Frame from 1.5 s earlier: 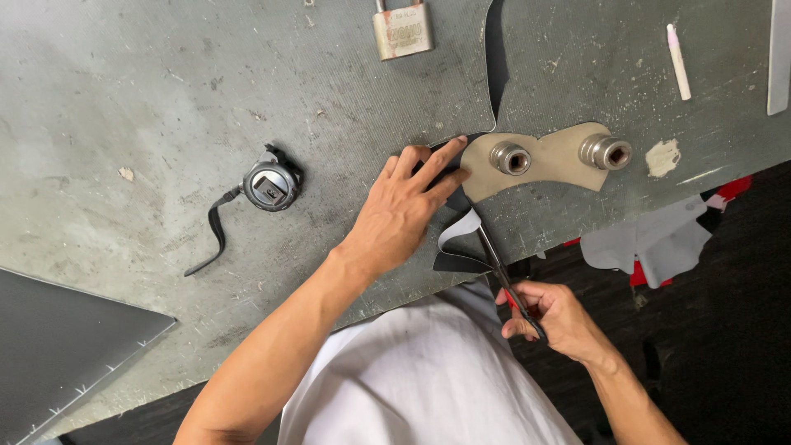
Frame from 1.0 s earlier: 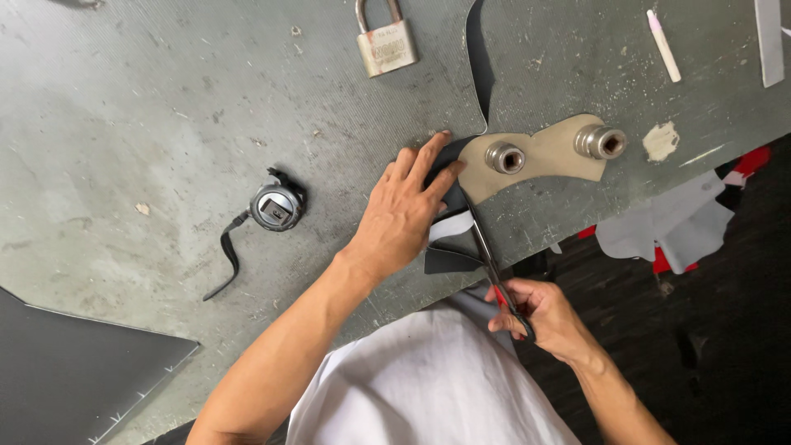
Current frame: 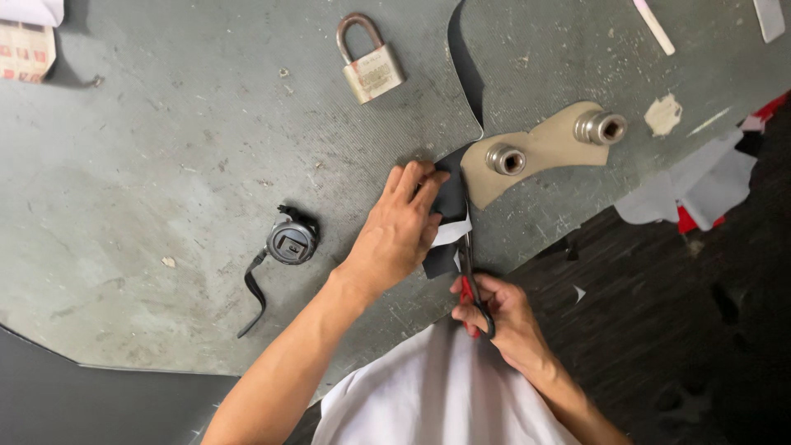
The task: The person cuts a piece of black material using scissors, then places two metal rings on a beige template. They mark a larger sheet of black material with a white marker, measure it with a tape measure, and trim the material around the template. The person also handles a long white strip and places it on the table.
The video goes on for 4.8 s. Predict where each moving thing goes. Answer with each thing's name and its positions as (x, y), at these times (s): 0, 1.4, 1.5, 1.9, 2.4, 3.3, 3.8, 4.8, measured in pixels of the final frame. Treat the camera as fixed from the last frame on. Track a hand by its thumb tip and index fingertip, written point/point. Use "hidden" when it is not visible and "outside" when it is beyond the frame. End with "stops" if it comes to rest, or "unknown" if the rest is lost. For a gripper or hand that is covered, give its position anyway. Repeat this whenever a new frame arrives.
scissors with red and black handles: (467, 267) (411, 252) (410, 250) (407, 236) (407, 226) (458, 232) (516, 181) (649, 33)
black offcut strip with white backing: (450, 216) (450, 180) (449, 177) (447, 171) (445, 172) (415, 223) (397, 249) hidden
left hand: (434, 223)/(445, 175) (451, 200)/(428, 196) (451, 191)/(433, 190) (441, 173)/(426, 186) (431, 164)/(410, 184) (418, 238)/(415, 217) (410, 282)/(407, 261) (524, 165)/(503, 135)
right hand: (453, 313)/(454, 296) (389, 268)/(386, 272) (391, 264)/(386, 269) (391, 251)/(378, 257) (389, 245)/(374, 245) (452, 287)/(461, 270) (508, 233)/(521, 220) (648, 105)/(672, 61)

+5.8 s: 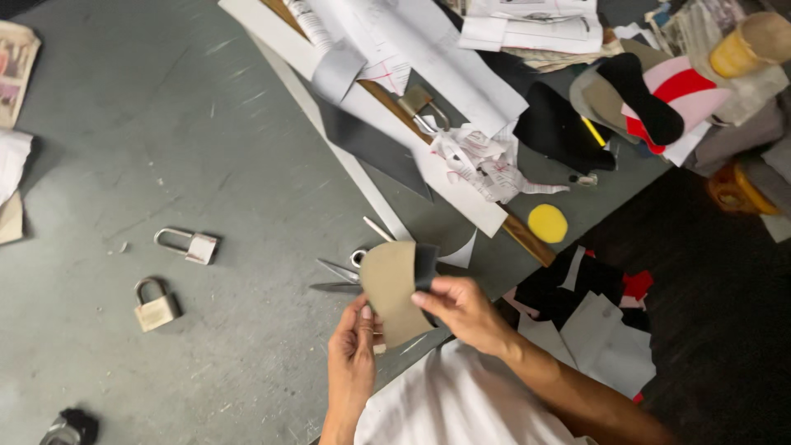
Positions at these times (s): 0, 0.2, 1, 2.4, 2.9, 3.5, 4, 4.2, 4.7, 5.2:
beige template with black backing: (395, 292) (471, 261) hidden hidden hidden hidden hidden hidden hidden hidden
left hand: (368, 307)/(380, 290) (372, 301)/(382, 283) (251, 399)/(259, 378) unknown
right hand: (417, 298)/(406, 292) (484, 239)/(479, 239) (498, 115)/(498, 100) (311, 414)/(313, 387) (375, 352)/(370, 327) (497, 44)/(483, 35) outside outside outside outside

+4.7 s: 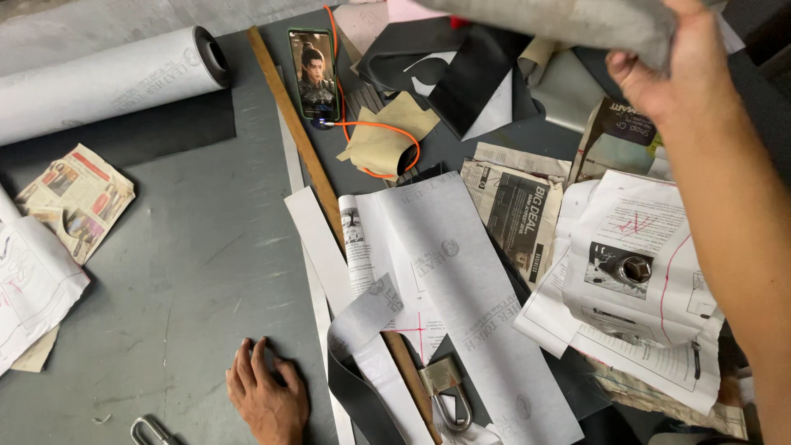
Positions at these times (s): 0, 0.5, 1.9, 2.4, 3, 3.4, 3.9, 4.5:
gray cushion: (569, 20) (542, 24) (602, 69) (602, 69) hidden hidden hidden hidden
black leather scrap with white backing: (470, 77) (470, 77) hidden hidden outside outside outside outside
left hand: (278, 360)/(259, 341) (278, 360)/(259, 341) (287, 349)/(268, 331) (306, 355)/(275, 334) outside outside outside outside
right hand: outside (611, 19)/(638, 7) unknown

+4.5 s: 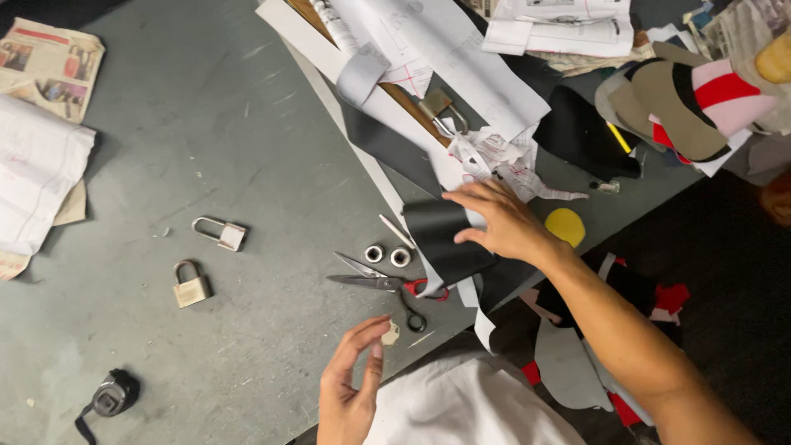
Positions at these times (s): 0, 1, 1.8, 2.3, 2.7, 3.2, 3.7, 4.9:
black wristwatch: (112, 396) (112, 396) (112, 396) (112, 396) (112, 396) (153, 359) (217, 273) (236, 269)
left hand: (380, 348)/(387, 329) (374, 343)/(378, 325) (355, 349)/(360, 330) (219, 404)/(226, 384) outside (130, 430)/(81, 433) (164, 428)/(119, 419) (157, 426)/(124, 409)
right hand: (455, 238)/(444, 193) (571, 169)/(581, 144) (545, 169)/(543, 165) (306, 341)/(302, 335) (206, 386)/(202, 375) (171, 363)/(147, 339) (220, 287)/(213, 254) (234, 274)/(230, 247)

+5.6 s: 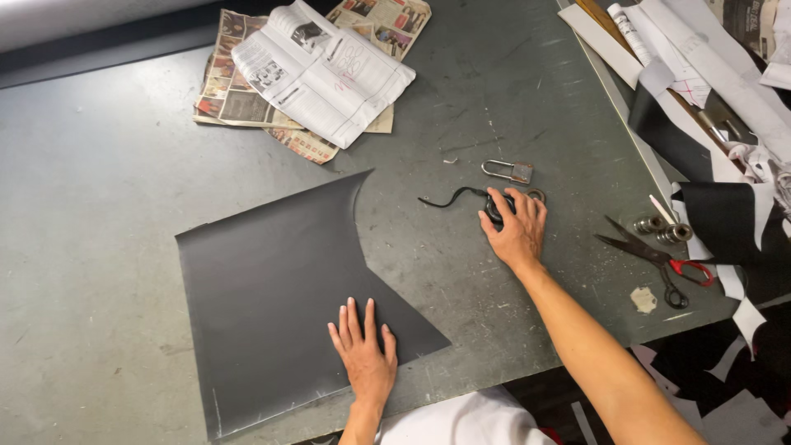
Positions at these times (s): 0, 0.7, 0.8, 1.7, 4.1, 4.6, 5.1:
black wristwatch: (498, 208) (499, 216) (499, 216) (482, 228) hidden hidden (494, 238)
large black leather sheet: (284, 303) (290, 300) (290, 303) (268, 291) hidden (327, 212) (273, 258)
left hand: (385, 327)/(369, 301) (361, 341)/(354, 313) (361, 342)/(354, 313) (334, 332)/(322, 307) unknown
right hand: (480, 213)/(490, 188) (483, 214)/(499, 192) (483, 215)/(499, 193) (465, 246)/(463, 222) outside outside (555, 123)/(562, 96)

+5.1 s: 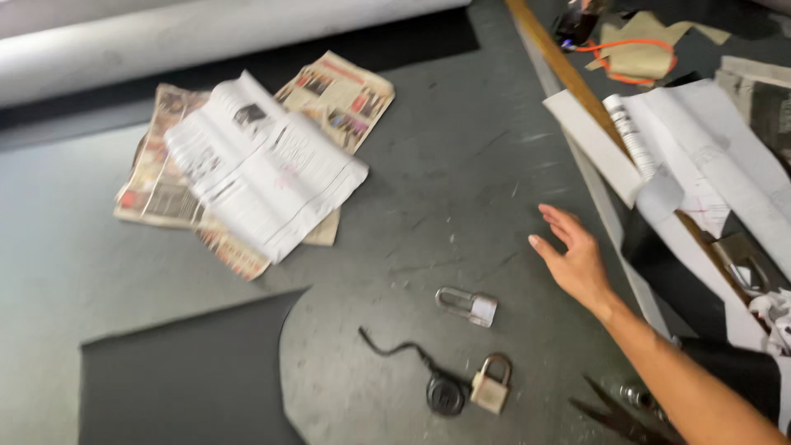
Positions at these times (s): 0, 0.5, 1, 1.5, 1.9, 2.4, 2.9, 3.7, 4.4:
large black leather sheet: (185, 389) (151, 436) outside outside (78, 440) outside outside outside outside
left hand: (225, 433)/(198, 413) outside outside outside outside outside outside outside outside
right hand: (533, 238)/(542, 204) (438, 403)/(442, 372) outside outside outside outside outside outside outside

